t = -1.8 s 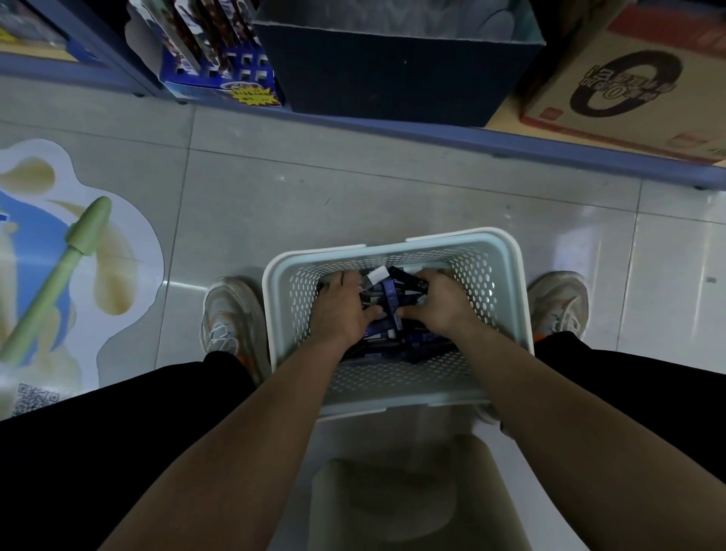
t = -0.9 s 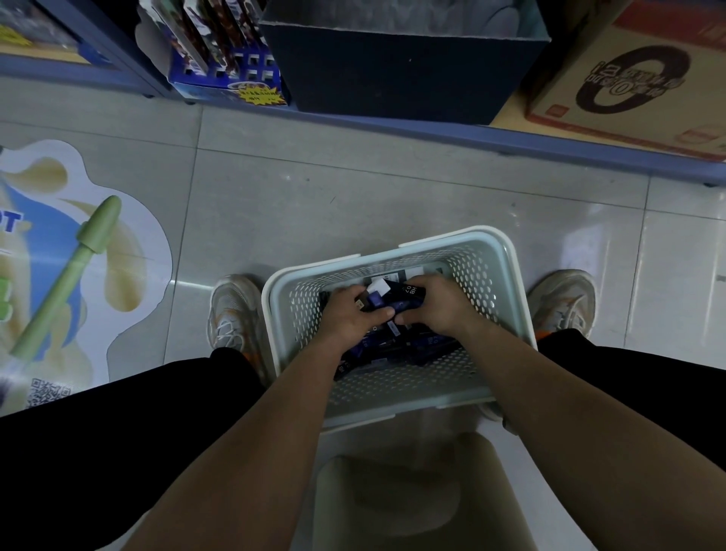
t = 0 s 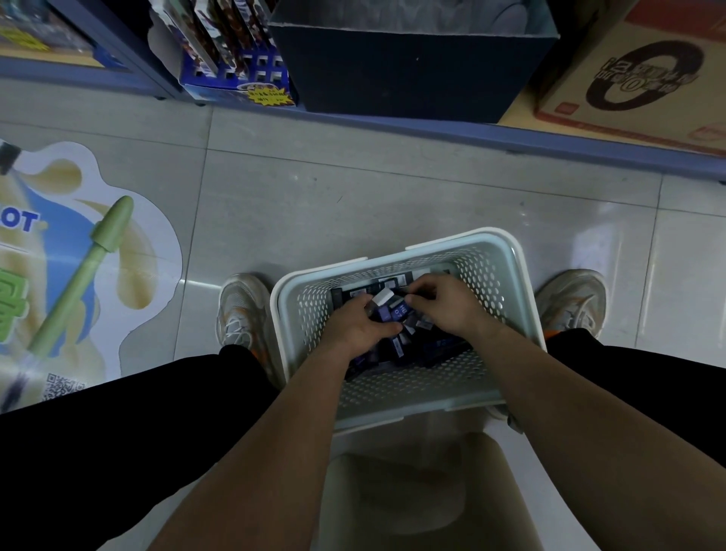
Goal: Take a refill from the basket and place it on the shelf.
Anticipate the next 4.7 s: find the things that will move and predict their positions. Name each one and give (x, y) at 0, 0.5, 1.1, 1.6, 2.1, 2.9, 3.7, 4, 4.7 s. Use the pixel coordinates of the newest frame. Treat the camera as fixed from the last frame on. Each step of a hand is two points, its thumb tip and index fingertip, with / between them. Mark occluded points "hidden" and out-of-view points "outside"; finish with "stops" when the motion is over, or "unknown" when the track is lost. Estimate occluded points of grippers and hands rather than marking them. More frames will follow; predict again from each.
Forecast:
bunch of mixed lead refill cases: (383, 311) (371, 312) (364, 325) (357, 333) (378, 361) (384, 354) (364, 343) (360, 328) (256, 107)
black HB lead refill case: hidden (406, 299) (414, 304) (406, 306) (461, 322) (518, 277) (443, 331) (446, 318) outside
blue HB 0.7 lead refill case: hidden hidden hidden hidden (367, 305) (434, 262) (402, 345) (388, 330) (321, 166)
blue HB 0.5 lead refill case: hidden hidden hidden hidden hidden hidden (365, 358) (356, 347) (242, 190)
left hand: (403, 327)/(386, 309) (390, 331)/(380, 320) (387, 330)/(368, 320) (389, 343)/(374, 324) (423, 388)/(404, 322) (417, 365)/(407, 316) (426, 343)/(403, 291) (410, 333)/(390, 295) (392, 137)/(314, 36)
right hand: (408, 297)/(407, 294) (420, 302)/(407, 296) (414, 308)/(412, 298) (410, 300)/(403, 295) (444, 282)/(431, 301) (465, 225)/(472, 245) (393, 300)/(397, 292) (403, 288)/(427, 249) unknown

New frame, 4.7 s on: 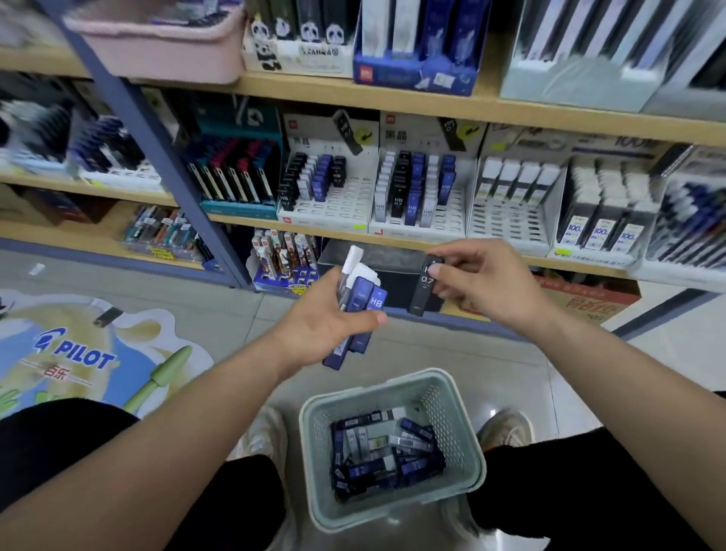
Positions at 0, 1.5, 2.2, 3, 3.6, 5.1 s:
bunch of mixed lead refill cases: (355, 307) (254, 217) (285, 227) (272, 228) (253, 227) (246, 216)
black HB lead refill case: (425, 285) (334, 176) (310, 158) hidden hidden hidden
blue HB 0.7 lead refill case: (368, 319) (271, 220) (302, 232) (324, 178) (317, 191) (316, 195)
black HB lead refill case: hidden hidden hidden (284, 232) (264, 229) (288, 221)
blue HB 0.5 lead refill case: (348, 324) (253, 228) (282, 240) (272, 239) (253, 239) (248, 227)
left hand: (384, 314)/(368, 295) (276, 205)/(266, 197) (310, 221)/(302, 206) (296, 221)/(287, 212) (275, 219)/(267, 210) (272, 208)/(260, 200)
right hand: (431, 270)/(424, 254) (334, 173)/(333, 170) (301, 211)/(306, 206) (327, 172)/(327, 166) (318, 185)/(317, 180) (293, 224)/(299, 223)

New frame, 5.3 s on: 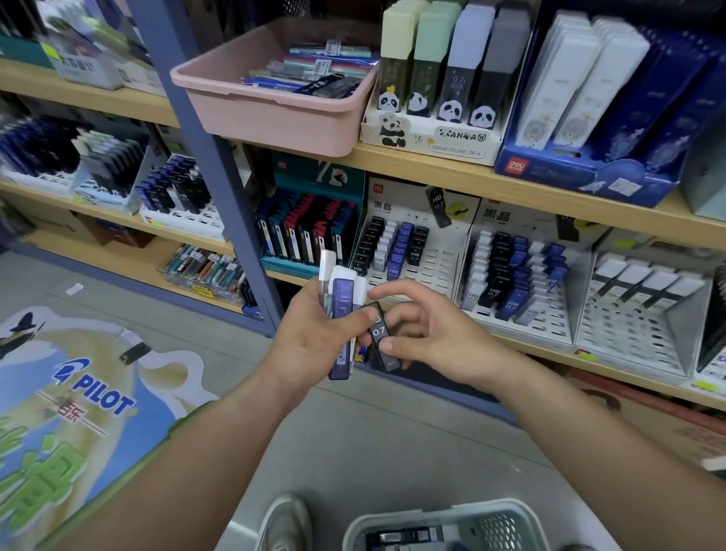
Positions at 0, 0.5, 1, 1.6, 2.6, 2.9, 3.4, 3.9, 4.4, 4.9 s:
bunch of mixed lead refill cases: (341, 316) (333, 324) (329, 325) (330, 325) (370, 331) (469, 345) (542, 347) (530, 337) (529, 342) (554, 361)
black HB lead refill case: (382, 337) (418, 256) (413, 257) hidden (417, 260) (417, 260) hidden hidden hidden hidden
clear lead refill case with white cap: hidden (346, 313) (338, 312) (340, 312) (494, 314) (630, 356) (663, 288) (640, 286) (623, 286) (696, 293)
clear lead refill case with white cap: hidden hidden hidden hidden hidden hidden (567, 315) (551, 304) (550, 309) (586, 329)
blue HB 0.5 lead refill case: (340, 329) (332, 337) (329, 338) (331, 337) (370, 346) (465, 358) (539, 359) (527, 349) (526, 353) (551, 374)
left hand: (373, 309)/(361, 295) (362, 314)/(348, 304) (360, 317)/(347, 299) (361, 316)/(348, 301) (404, 332)/(391, 322) (504, 353)/(487, 337) (576, 354)/(563, 340) (563, 341)/(549, 328) (564, 346)/(552, 329) (591, 375)/(583, 358)
right hand: (381, 346)/(369, 301) (423, 244)/(427, 236) (424, 252)/(422, 246) (405, 255)/(399, 246) (508, 293)/(509, 282) (633, 338)/(637, 330) (664, 281)/(672, 276) (643, 275)/(636, 265) (626, 280)/(615, 267) (566, 307)/(558, 307)

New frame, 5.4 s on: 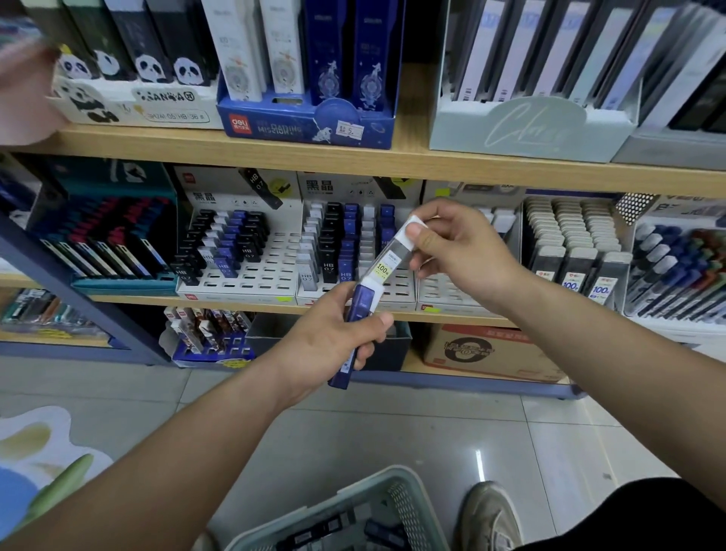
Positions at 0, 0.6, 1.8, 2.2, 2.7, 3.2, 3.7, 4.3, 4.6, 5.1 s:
bunch of mixed lead refill cases: (354, 332) (343, 321) (353, 326) (356, 317) (332, 319) (318, 319) (297, 329) (297, 325) (307, 326) hidden
clear lead refill case with white cap: (391, 257) (472, 233) (455, 236) stops
blue HB 0.5 lead refill case: (352, 336) (341, 327) (354, 332) (359, 321) (377, 285) (389, 281) (396, 249) (381, 250) stops
clear lead refill case with white cap: hidden hidden (347, 304) (349, 295) (333, 310) (320, 315) (301, 327) (303, 321) (317, 319) (352, 281)
black HB lead refill case: hidden hidden hidden hidden hidden hidden (287, 361) (284, 344) (294, 343) (297, 340)
left hand: (390, 315)/(383, 302) (370, 299)/(374, 299) (374, 319)/(372, 315) (371, 309)/(379, 301) (362, 300)/(365, 298) (347, 314)/(347, 307) (312, 313)/(324, 307) (311, 307)/(323, 298) (329, 308)/(339, 295) (333, 297)/(341, 293)
right hand: (410, 229)/(408, 231) (481, 218)/(479, 214) (466, 229)/(458, 215) (385, 273)/(381, 273) (393, 266)/(397, 259) (402, 259)/(402, 244) (408, 241)/(406, 231) (386, 239)/(378, 226) (317, 278)/(313, 271) (362, 255)/(365, 253)

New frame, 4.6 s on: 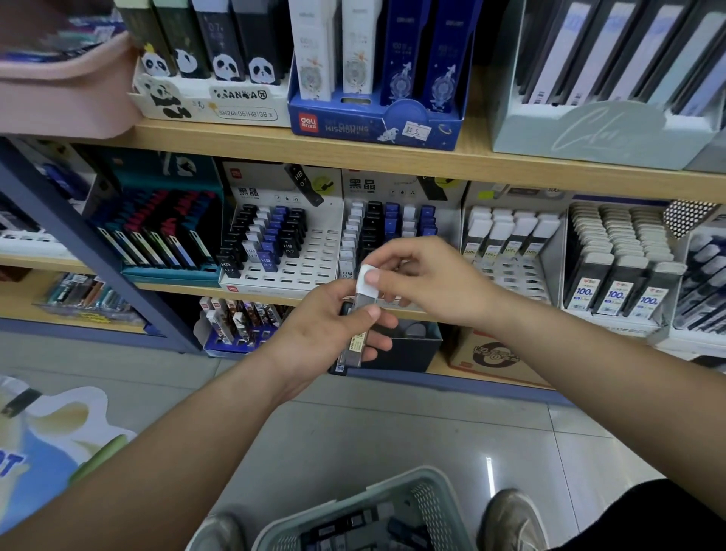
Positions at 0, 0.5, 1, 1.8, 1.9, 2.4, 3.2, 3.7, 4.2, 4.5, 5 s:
clear lead refill case with white cap: (361, 316) (396, 280) (441, 274) (532, 243) (531, 242) (517, 240) stops
black HB lead refill case: (341, 339) (345, 336) (380, 329) (390, 326) (391, 326) (399, 314) (420, 292) (385, 292) (291, 247) (279, 245) (277, 251)
left hand: (378, 306)/(386, 293) (381, 295)/(387, 291) (403, 310)/(406, 291) (405, 309)/(414, 297) (406, 308)/(410, 298) (415, 310)/(421, 294) (406, 296)/(403, 285) (392, 314)/(379, 295) (243, 307)/(231, 280) (213, 318)/(207, 289) (210, 322)/(209, 297)
right hand: (367, 276)/(362, 268) (412, 255)/(414, 253) (461, 264)/(458, 235) (547, 234)/(544, 225) (548, 233)/(543, 222) (535, 229)/(527, 216) (424, 289)/(422, 283) (402, 283)/(406, 268) (303, 238)/(298, 230) (296, 241)/(293, 234) (285, 249)/(280, 233)

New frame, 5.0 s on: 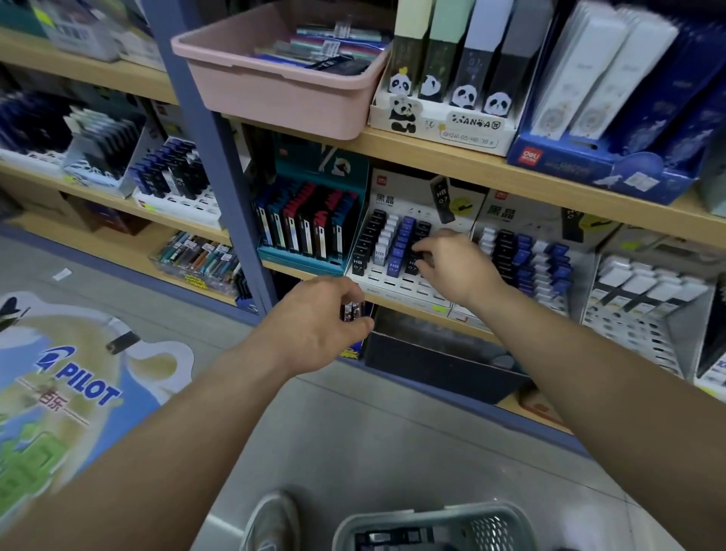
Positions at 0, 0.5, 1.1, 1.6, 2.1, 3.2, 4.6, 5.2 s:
black HB lead refill case: (414, 259) (424, 280) hidden hidden hidden hidden hidden hidden
left hand: (371, 314)/(364, 291) (400, 480)/(392, 447) outside/(384, 505) (392, 545)/(396, 501) outside/(384, 504) (399, 537)/(390, 523) (432, 550)/(408, 528) outside/(411, 536)
right hand: (420, 259)/(414, 243) (470, 449)/(464, 422) outside/(450, 533) outside/(445, 506) outside/(442, 547) outside/(425, 544) (422, 525)/(413, 517) (447, 550)/(437, 526)

